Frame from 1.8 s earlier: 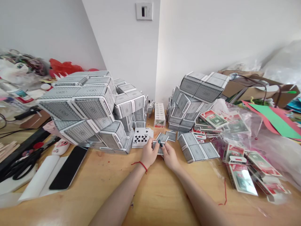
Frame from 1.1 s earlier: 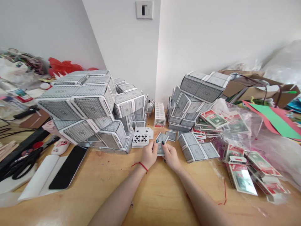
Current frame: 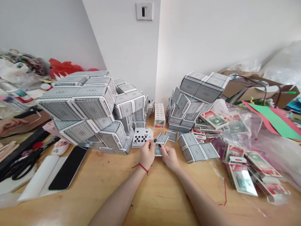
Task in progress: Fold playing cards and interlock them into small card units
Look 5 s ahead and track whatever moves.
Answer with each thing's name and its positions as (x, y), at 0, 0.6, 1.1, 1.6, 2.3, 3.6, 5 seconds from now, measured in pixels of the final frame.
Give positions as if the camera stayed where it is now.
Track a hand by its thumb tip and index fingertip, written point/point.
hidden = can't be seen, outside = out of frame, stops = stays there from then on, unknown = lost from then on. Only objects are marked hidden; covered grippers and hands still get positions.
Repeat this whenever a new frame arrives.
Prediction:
folded playing card unit: (159, 150) (162, 138) (165, 138) (164, 141) (163, 144) hidden hidden
grey-backed spades playing card: (142, 137) (142, 137) (142, 135) (142, 136) (145, 137) (163, 145) (164, 140)
left hand: (154, 142)/(155, 147) (150, 140)/(151, 138) (149, 143)/(151, 135) (149, 143)/(151, 136) (151, 144)/(154, 140) (152, 143)/(154, 137) (151, 145)/(153, 140)
right hand: (160, 146)/(163, 156) (166, 142)/(166, 148) (168, 140)/(169, 147) (166, 142)/(169, 150) (164, 143)/(168, 151) (167, 143)/(164, 138) (165, 144)/(162, 149)

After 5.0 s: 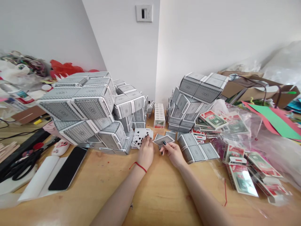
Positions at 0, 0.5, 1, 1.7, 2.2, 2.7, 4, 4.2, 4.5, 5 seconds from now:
grey-backed playing card: (142, 136) (144, 135) (151, 146) (156, 143) (157, 142) (159, 141) (160, 143) (160, 143) (160, 142) (160, 140)
left hand: (151, 146)/(152, 140) (149, 142)/(150, 137) (145, 142)/(146, 139) (153, 143)/(150, 138) (154, 144)/(152, 138) (155, 145)/(155, 136) (153, 143)/(154, 137) stops
right hand: (164, 144)/(162, 150) (165, 143)/(165, 151) (167, 141)/(166, 144) (163, 145)/(161, 146) (162, 145)/(163, 146) (168, 140)/(169, 148) (165, 143)/(165, 140) (165, 143)/(164, 142) (164, 143)/(164, 142) (165, 143)/(165, 139)

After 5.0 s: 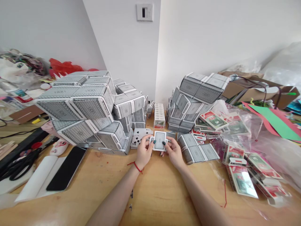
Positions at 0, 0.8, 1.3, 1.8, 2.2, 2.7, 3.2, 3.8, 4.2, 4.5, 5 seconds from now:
left hand: (154, 143)/(153, 137) (153, 142)/(152, 137) (154, 143)/(153, 138) (153, 143)/(153, 138) (153, 143)/(154, 141) (153, 143)/(154, 144) (153, 143)/(153, 143) (152, 143)/(154, 141) (155, 150)/(160, 148) (160, 152)/(162, 146) (159, 148)/(159, 145)
right hand: (165, 143)/(165, 139) (163, 145)/(165, 134) (164, 145)/(166, 136) (165, 143)/(164, 142) (165, 144)/(165, 143) (164, 144)/(165, 144) (163, 144)/(161, 142) (163, 145)/(161, 145) (166, 143)/(166, 146) (168, 143)/(168, 147) (167, 145)/(167, 149)

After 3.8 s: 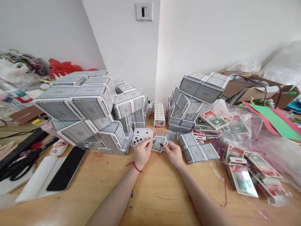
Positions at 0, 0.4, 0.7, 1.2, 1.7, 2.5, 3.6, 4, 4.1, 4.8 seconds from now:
left hand: (152, 143)/(154, 141) (155, 149)/(160, 148) (160, 152)/(162, 146) (159, 148)/(159, 145) (157, 145)/(157, 146) (154, 145)/(152, 152) (155, 146)/(157, 141) (153, 145)/(154, 147) (153, 144)/(153, 148) (154, 147)/(156, 145)
right hand: (163, 145)/(161, 145) (166, 143)/(166, 146) (168, 143)/(168, 147) (167, 145)/(167, 149) (166, 145)/(169, 151) (160, 149)/(161, 151) (162, 146)/(162, 147) (160, 149)/(161, 151) (160, 149)/(161, 152) (161, 147)/(161, 148)

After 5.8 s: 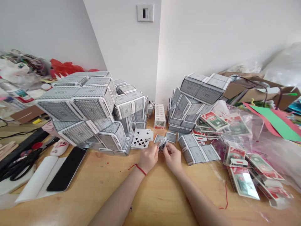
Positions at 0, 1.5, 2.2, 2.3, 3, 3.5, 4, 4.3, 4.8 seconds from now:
grey-backed spades playing card: (162, 144) (163, 143) (162, 143) (161, 143) (161, 143) (160, 143) (160, 146) (158, 148) (156, 149)
grey-backed playing card: (162, 144) (163, 143) (161, 143) (161, 143) (161, 143) (159, 143) (160, 146) (158, 149) (156, 149)
left hand: (158, 149)/(159, 143) (159, 150)/(161, 145) (158, 149)/(158, 147) (157, 149)/(158, 148) (157, 147)/(157, 150) (155, 145)/(157, 146) (156, 148)/(157, 154) (157, 148)/(159, 150) (161, 148)/(162, 149)
right hand: (164, 147)/(161, 146) (166, 146)/(164, 144) (166, 147)/(164, 145) (165, 147)/(164, 145) (166, 147)/(165, 144) (167, 143)/(161, 145) (163, 148)/(162, 151) (160, 149)/(158, 150) (159, 151)/(157, 152)

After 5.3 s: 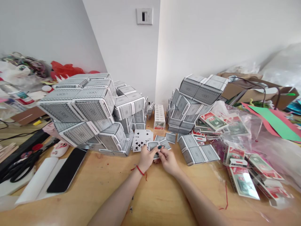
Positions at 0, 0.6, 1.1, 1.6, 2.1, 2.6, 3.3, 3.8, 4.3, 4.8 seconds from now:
grey-backed spades playing card: (155, 148) (157, 148) (158, 149) (158, 149) (158, 151) (159, 151) (159, 152) (160, 151) (160, 153) (160, 156)
grey-backed playing card: (154, 148) (157, 149) (158, 149) (158, 150) (158, 152) (159, 152) (159, 152) (160, 152) (159, 154) (158, 156)
left hand: (160, 147)/(161, 147) (152, 145)/(155, 139) (153, 145)/(155, 138) (154, 145)/(156, 140) (154, 146)/(157, 141) (155, 145)/(157, 142) (155, 146)/(158, 142) (156, 146)/(159, 142) (154, 147)/(158, 147) (154, 149)/(157, 150)
right hand: (158, 152)/(158, 159) (161, 150)/(160, 157) (162, 149)/(162, 138) (162, 149)/(162, 141) (162, 149)/(162, 143) (162, 148)/(162, 143) (162, 148)/(162, 146) (164, 146)/(162, 146) (164, 149)/(163, 148) (165, 150)/(161, 150)

